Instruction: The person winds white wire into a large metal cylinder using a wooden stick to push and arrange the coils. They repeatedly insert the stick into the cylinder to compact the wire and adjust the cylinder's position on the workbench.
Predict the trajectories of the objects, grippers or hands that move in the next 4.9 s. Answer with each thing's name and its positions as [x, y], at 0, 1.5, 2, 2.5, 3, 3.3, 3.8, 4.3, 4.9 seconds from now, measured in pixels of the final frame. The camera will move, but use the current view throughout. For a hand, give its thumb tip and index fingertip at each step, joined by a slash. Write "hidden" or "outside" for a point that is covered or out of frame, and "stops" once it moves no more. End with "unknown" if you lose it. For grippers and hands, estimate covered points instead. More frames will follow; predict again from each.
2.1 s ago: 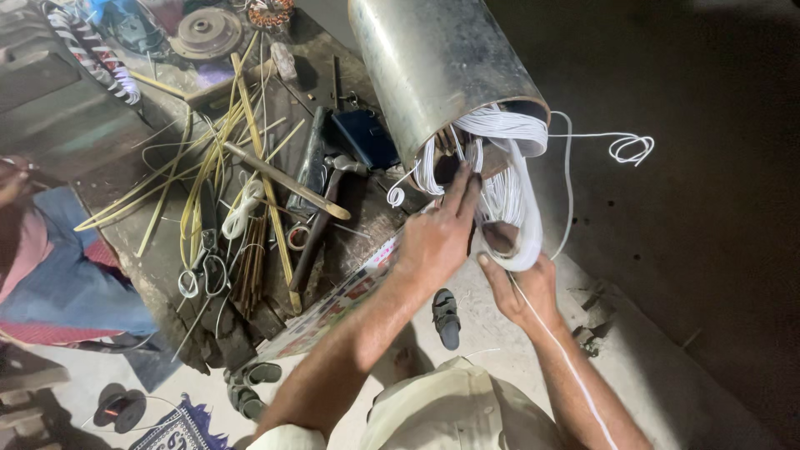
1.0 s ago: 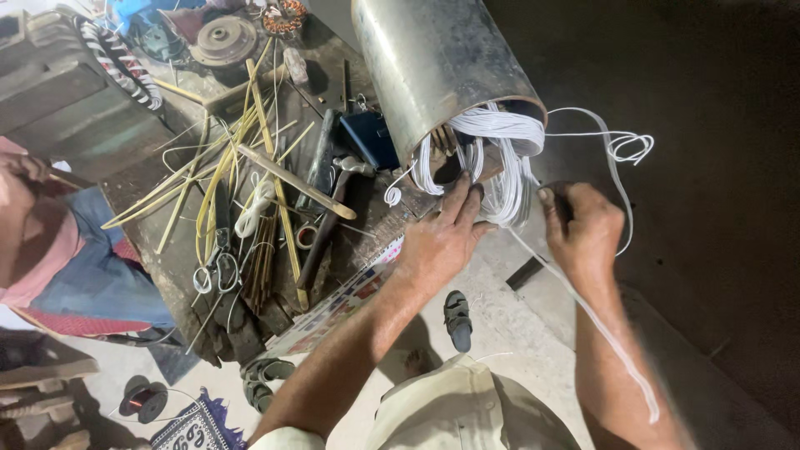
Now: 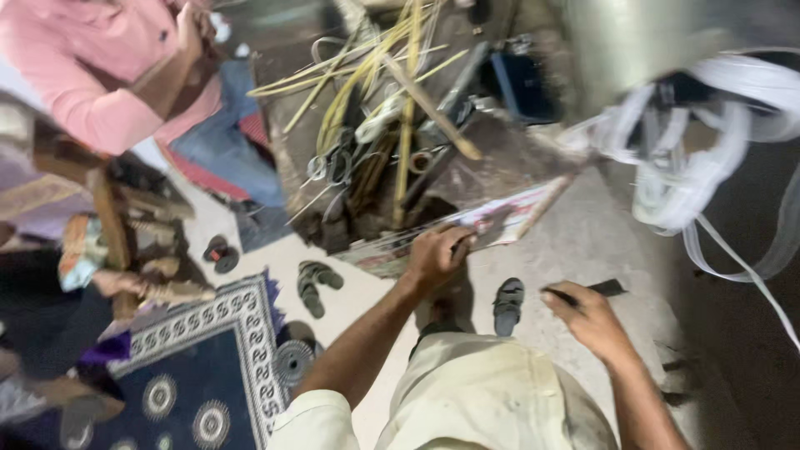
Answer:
thin wooden stick: hidden [444, 246] [596, 258] [651, 153] [649, 158] [645, 139] [641, 146] [642, 144] [634, 148]
left hand: [472, 237]/[471, 232] [409, 250]/[406, 237] [556, 263]/[564, 227] [616, 217]/[638, 171] [608, 228]/[633, 182] [601, 232]/[628, 190] [608, 247]/[631, 198] [602, 244]/[626, 196] [546, 259]/[553, 249]
right hand: [545, 299]/[545, 295] [483, 242]/[480, 218] [618, 291]/[620, 273] [651, 223]/[664, 191] [645, 230]/[661, 208] [633, 210]/[645, 195] [635, 209]/[641, 200] [634, 205]/[643, 197] [616, 212]/[633, 193]

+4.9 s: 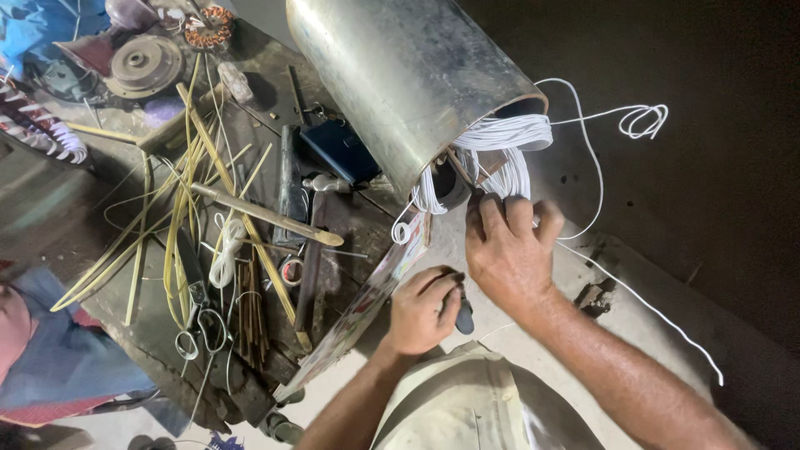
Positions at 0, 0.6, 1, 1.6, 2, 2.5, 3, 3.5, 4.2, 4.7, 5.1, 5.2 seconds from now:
large metal cylinder: [410, 81] [410, 81] [410, 82] [400, 76] [397, 83] [387, 72] [412, 104] [384, 117] [335, 113] [337, 105] [355, 98] [353, 99]
coiled white wire: [508, 156] [508, 156] [502, 145] [500, 137] [500, 137] [507, 114] [564, 127] [543, 153] [503, 128] stops
left hand: [456, 292]/[456, 281] [382, 85]/[371, 36] [404, 60]/[400, 27] [397, 59]/[397, 31] [396, 69]/[393, 42] [340, 52]/[340, 31] [297, 91]/[302, 61] [291, 107]/[300, 75] [283, 127]/[285, 92] [280, 112]/[284, 79] [267, 113]/[270, 81] [269, 110]/[272, 79]
right hand: [481, 229]/[483, 207] [467, 219]/[472, 191] [445, 191]/[463, 186] [504, 227]/[489, 205] [489, 221]/[481, 209] [511, 193]/[496, 179] [547, 186]/[536, 170] [542, 215]/[534, 198] [535, 215]/[547, 209] [502, 190]/[522, 155] [488, 172]/[503, 148] [485, 162]/[503, 144]

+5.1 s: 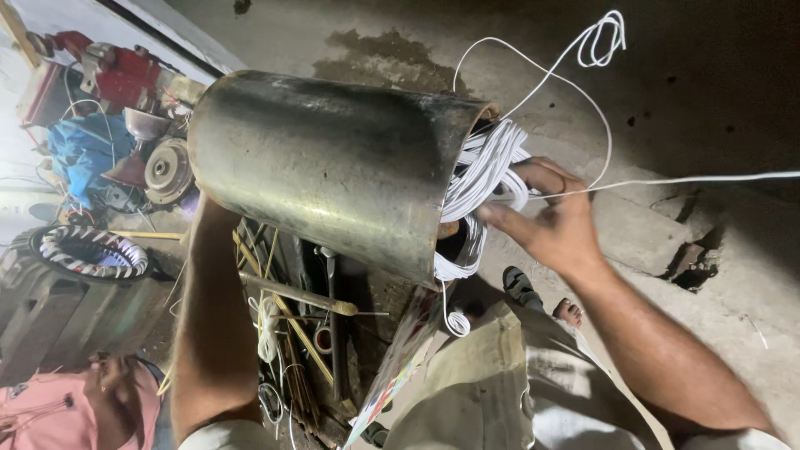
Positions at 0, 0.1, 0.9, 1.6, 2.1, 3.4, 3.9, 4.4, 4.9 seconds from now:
large metal cylinder: [331, 169] [331, 170] [338, 168] [335, 167] [341, 166] [366, 171] [367, 170] [352, 171] [334, 176]
coiled white wire: [488, 172] [488, 171] [507, 181] [506, 178] [515, 175] [543, 187] [540, 187] [528, 182] [499, 183]
left hand: [255, 211]/[252, 176] [256, 208]/[254, 173] [268, 203]/[266, 171] [278, 191]/[276, 162] [285, 149]/[288, 121] [300, 83]/[311, 58] [283, 86]/[294, 62] [253, 124]/[258, 101] [225, 179]/[226, 155]
right hand: [482, 217]/[495, 185] [479, 204]/[496, 179] [553, 184]/[542, 178] [560, 246]/[564, 242] [514, 221]/[533, 185] [469, 195]/[494, 189] [475, 193]/[489, 182] [510, 229]/[505, 210] [497, 236]/[504, 214]

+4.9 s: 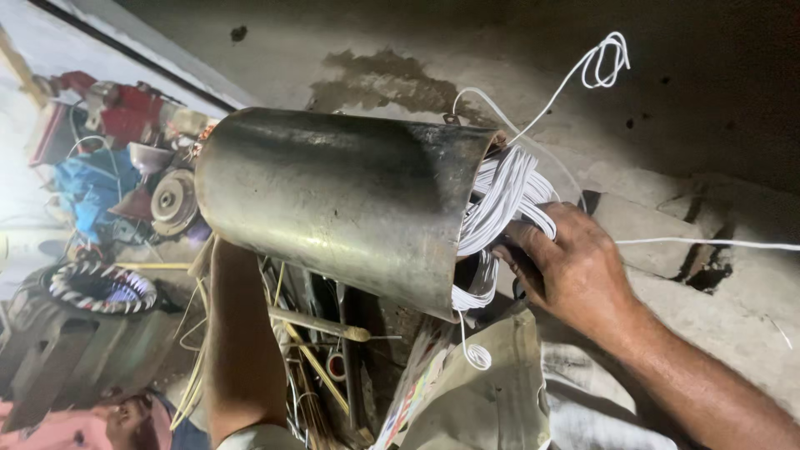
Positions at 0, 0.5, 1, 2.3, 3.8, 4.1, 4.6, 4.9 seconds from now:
large metal cylinder: [340, 202] [333, 202] [336, 201] [342, 205] [338, 189] [342, 188] [343, 174] [338, 176]
coiled white wire: [506, 200] [495, 200] [502, 202] [513, 208] [496, 189] [506, 191] [500, 184] [489, 213]
left hand: [231, 210]/[231, 186] [224, 234]/[224, 210] [227, 229]/[228, 205] [227, 247]/[230, 224] [223, 238]/[228, 213] [238, 257]/[255, 212] [215, 199]/[236, 148] [202, 171]/[235, 127]
right hand: [508, 255]/[515, 233] [502, 253]/[501, 232] [492, 263]/[488, 235] [510, 278]/[501, 263] [519, 233]/[537, 207] [474, 334]/[487, 275] [456, 285]/[482, 289] [433, 309]/[461, 309]

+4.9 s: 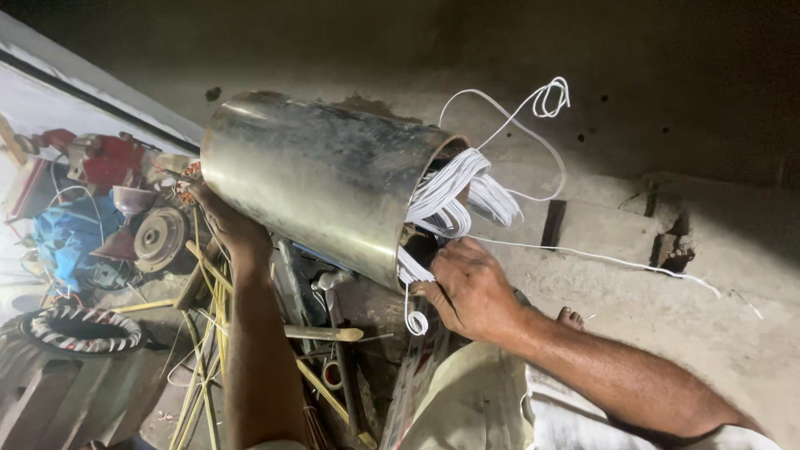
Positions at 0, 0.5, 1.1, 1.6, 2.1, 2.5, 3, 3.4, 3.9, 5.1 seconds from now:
large metal cylinder: [319, 181] [337, 187] [320, 203] [367, 196] [499, 98] [441, 113] [417, 127] [405, 139] [394, 153] [410, 133]
coiled white wire: [456, 194] [465, 190] [447, 210] [497, 202] [279, 232] [278, 221] [275, 225] [263, 241] [257, 248] [231, 253]
left hand: [191, 190]/[220, 153] [200, 118]/[236, 175] [253, 187]/[247, 143] [250, 196]/[253, 175] [282, 271]/[271, 232] [286, 250]/[277, 229] [265, 225]/[265, 244] [249, 240]/[256, 254] [254, 258]/[267, 236] [248, 250]/[248, 241]
right hand: [418, 289]/[444, 287] [447, 253]/[438, 259] [472, 227]/[478, 203] [499, 223]/[495, 191] [575, 48]/[565, 49] [556, 32]/[549, 33] [507, 67]/[507, 77] [491, 89]/[488, 88] [486, 104]/[481, 104] [506, 77]/[503, 81]

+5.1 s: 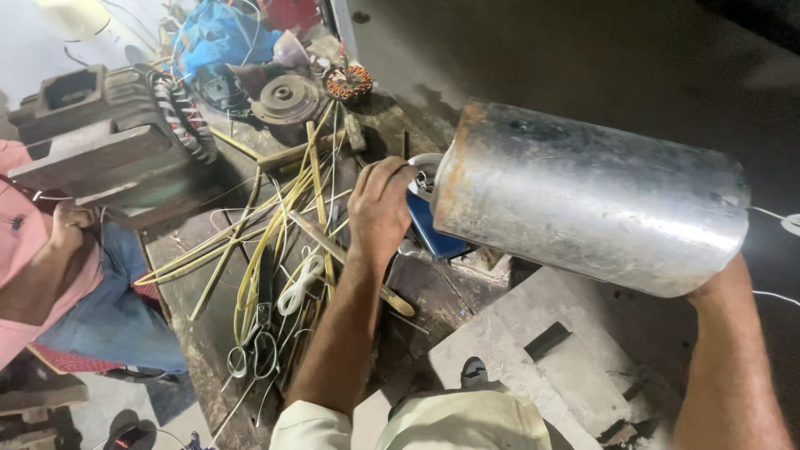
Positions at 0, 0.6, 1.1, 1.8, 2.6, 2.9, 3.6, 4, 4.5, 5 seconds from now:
large metal cylinder: [590, 198] [596, 201] [589, 196] [581, 198] [581, 197] [591, 193] [580, 191] [608, 213] [566, 202] [540, 204]
coiled white wire: [422, 175] [423, 175] [423, 175] [423, 175] [423, 175] [423, 175] [423, 175] [423, 175] [738, 234] [720, 247]
short white wire piece: hidden [394, 177] [400, 170] [390, 166] [381, 162] [372, 191] [294, 218] hidden hidden hidden
left hand: [399, 177]/[407, 171] [379, 173]/[380, 171] [395, 150]/[403, 147] [396, 147]/[403, 146] [358, 144]/[365, 140] [365, 168]/[369, 163] [354, 216]/[354, 207] [418, 162]/[420, 160] [406, 178]/[431, 172] [430, 207]/[437, 182]
right hand: [682, 217]/[670, 216] [693, 211]/[681, 207] [673, 220]/[669, 217] [659, 216]/[659, 208] [669, 207]/[658, 205] [679, 203]/[665, 198] [683, 215]/[674, 210] [706, 228]/[698, 221] [662, 249]/[682, 227] [657, 267]/[668, 237]

